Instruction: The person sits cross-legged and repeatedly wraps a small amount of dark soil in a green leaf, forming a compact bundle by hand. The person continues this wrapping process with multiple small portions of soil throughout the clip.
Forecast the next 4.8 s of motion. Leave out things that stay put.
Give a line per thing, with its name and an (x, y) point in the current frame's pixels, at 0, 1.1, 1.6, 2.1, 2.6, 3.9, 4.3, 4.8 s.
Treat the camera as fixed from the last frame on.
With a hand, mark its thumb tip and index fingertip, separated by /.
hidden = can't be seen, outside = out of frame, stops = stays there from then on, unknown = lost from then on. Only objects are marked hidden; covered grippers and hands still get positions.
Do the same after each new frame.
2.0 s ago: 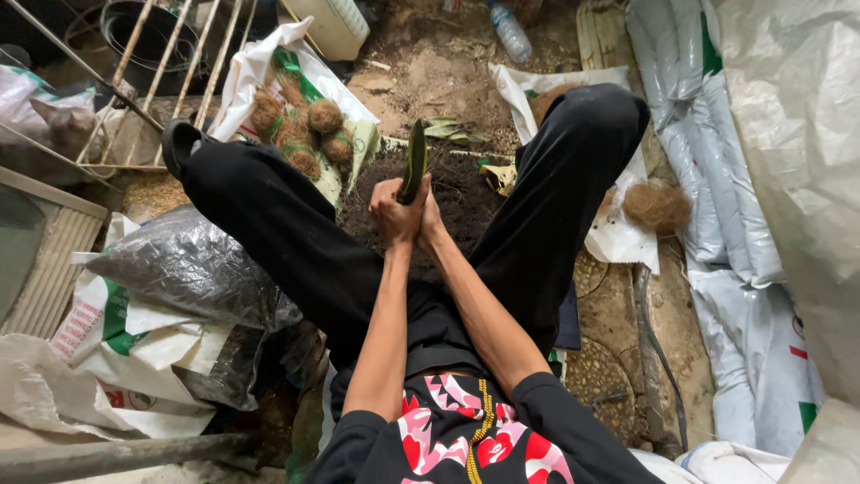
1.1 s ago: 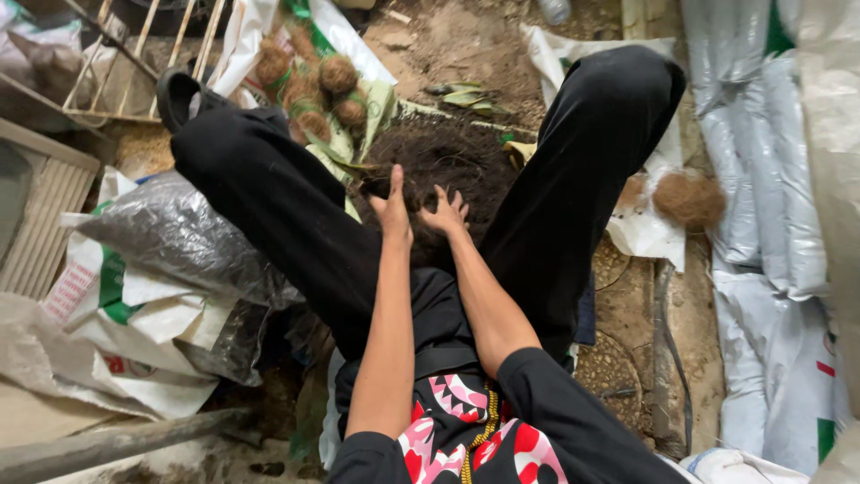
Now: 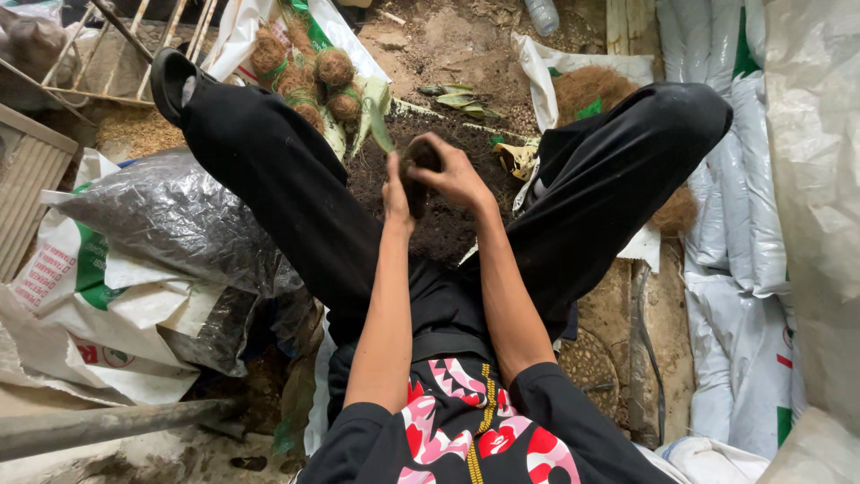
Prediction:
green leaf cutting with soil root ball: (403, 164) (379, 171) (379, 168) (381, 168) (378, 169) (412, 171) stops
left hand: (393, 160)/(407, 168) (396, 164)/(394, 165) (377, 158)/(389, 157) (368, 159)/(378, 158) (386, 157)/(386, 161) (424, 160)/(414, 164) (433, 164)/(415, 157) (429, 165)/(413, 173)
right hand: (414, 171)/(417, 149) (435, 165)/(441, 151) (417, 256)/(414, 213) (404, 201)/(403, 192) (420, 167)/(395, 165) (417, 159)/(403, 165) (441, 150)/(408, 167) (421, 158)/(404, 171)

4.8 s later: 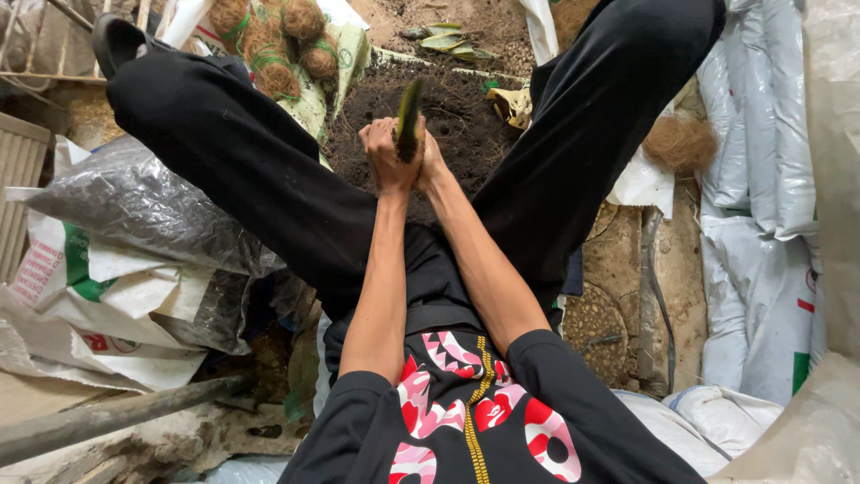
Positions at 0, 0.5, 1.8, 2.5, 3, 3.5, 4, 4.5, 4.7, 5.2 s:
green leaf cutting with soil root ball: (406, 137) (363, 131) (382, 129) (384, 128) (377, 131) (369, 143) (374, 140) (383, 132) (383, 130) (373, 130)
left hand: (423, 124)/(406, 134) (387, 118)/(351, 131) (384, 121)/(380, 130) (366, 119)/(386, 126) (373, 118)/(386, 122) (378, 128)/(383, 128) (355, 130)/(362, 121) (360, 126)/(377, 122) (358, 124)/(375, 119) (377, 122)/(399, 114)
right hand: (416, 117)/(399, 133) (415, 117)/(406, 112) (396, 121)/(401, 105) (409, 124)/(392, 103) (387, 143)/(390, 115) (407, 168)/(415, 146) (409, 209)/(418, 197) (421, 94)/(412, 95) (403, 97)/(389, 94) (391, 106)/(394, 96)

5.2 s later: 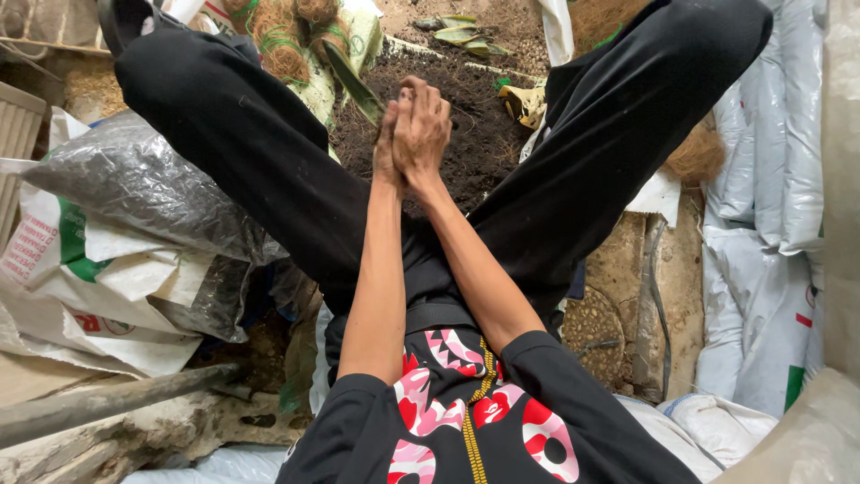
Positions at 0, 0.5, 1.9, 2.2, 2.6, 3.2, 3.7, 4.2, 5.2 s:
left hand: (390, 114)/(411, 106) (400, 115)/(404, 115) (407, 119)/(398, 119) (406, 116)/(397, 125) (372, 118)/(397, 114) (402, 112)/(415, 109) (388, 115)/(410, 107) (395, 114)/(401, 113) (371, 114)/(394, 110)
right hand: (405, 98)/(408, 88) (429, 91)/(411, 92) (405, 201)/(396, 169) (418, 136)/(425, 128) (413, 129)/(405, 112) (421, 98)/(413, 91) (400, 97)/(402, 80) (436, 94)/(420, 85) (419, 211)/(416, 189)

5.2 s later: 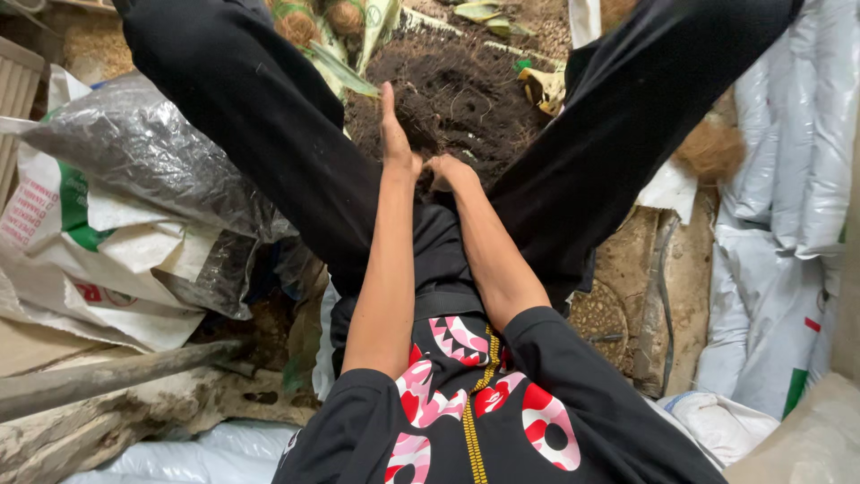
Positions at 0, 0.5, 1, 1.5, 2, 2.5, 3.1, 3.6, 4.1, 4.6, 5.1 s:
green leaf cutting with soil root ball: (400, 105) (408, 98) (407, 98) (412, 106) (402, 99) (405, 104) (390, 97) (381, 110) (404, 94) (407, 101) (413, 97)
left hand: (385, 86)/(409, 82) (392, 84)/(414, 86) (391, 80)/(426, 77) (410, 87)/(431, 83) (410, 88)/(431, 73) (419, 96)/(430, 97) (410, 87)/(413, 84) (403, 96)/(406, 100) (385, 84)/(403, 83) (422, 91)/(423, 90) (376, 96)/(417, 83)
right hand: (426, 190)/(424, 167) (452, 72)/(444, 71) (438, 84)/(426, 71) (416, 73)/(411, 64) (409, 63)/(418, 37) (438, 60)/(432, 52) (442, 116)/(465, 101) (402, 164)/(407, 137) (426, 142)/(421, 122) (466, 46)/(452, 54) (426, 56)/(412, 59)

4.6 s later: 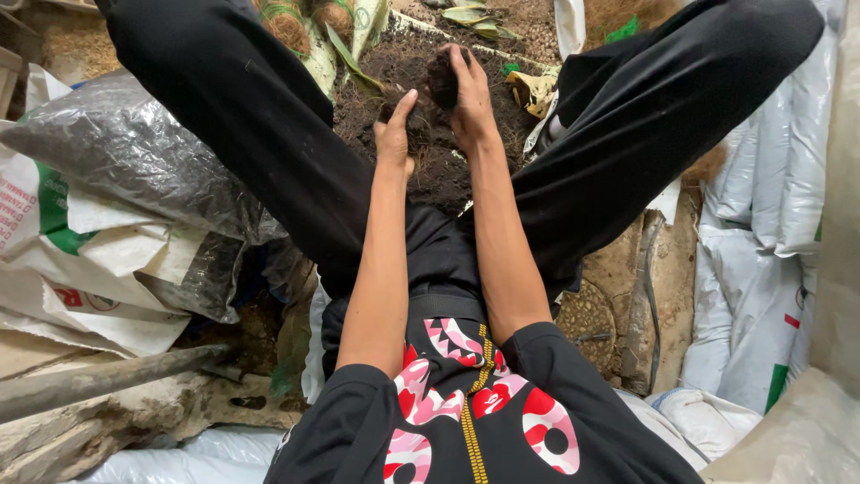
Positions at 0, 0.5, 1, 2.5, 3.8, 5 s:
left hand: (410, 92)/(411, 92) (364, 98)/(405, 85) (365, 88)/(404, 81) (409, 97)/(417, 92) (363, 93)/(396, 94) (376, 95)/(408, 92)
right hand: (453, 48)/(438, 56) (413, 56)/(399, 59) (411, 55)/(397, 54) (432, 62)/(423, 46) (422, 186)/(412, 164) (413, 118)/(402, 102)

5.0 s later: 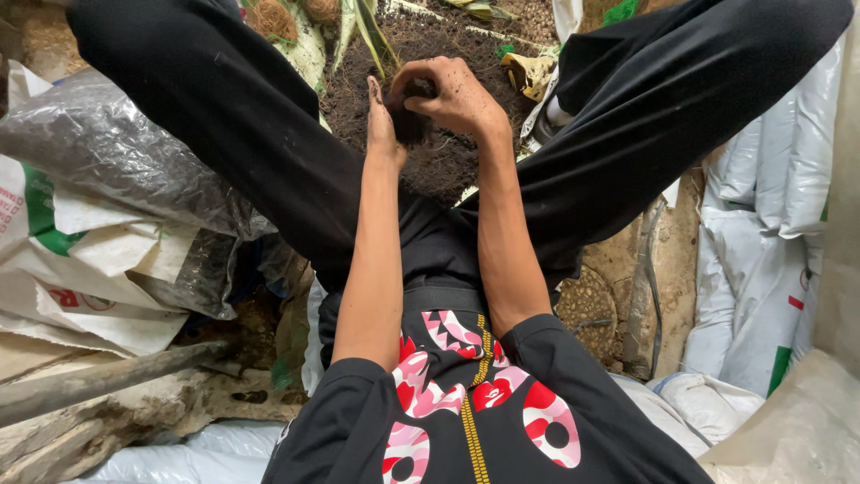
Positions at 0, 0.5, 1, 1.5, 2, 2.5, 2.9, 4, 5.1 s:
green leaf cutting with soil root ball: (400, 100) (396, 97) (382, 82) (383, 90) (397, 87) (393, 85) (395, 86) (381, 96) (397, 85)
left hand: (370, 82)/(404, 78) (366, 79)/(405, 72) (394, 80)/(415, 80) (387, 71)/(397, 80) (366, 66)/(385, 72) (407, 70)/(399, 80) (415, 73)/(406, 75) (351, 87)/(386, 76) (383, 78)/(404, 73)
right hand: (408, 106)/(396, 89) (395, 97)/(382, 80) (381, 61)/(391, 37) (418, 52)/(405, 33) (423, 63)/(390, 77) (414, 65)/(390, 92) (433, 63)/(401, 54) (382, 142)/(381, 111) (407, 44)/(402, 48)

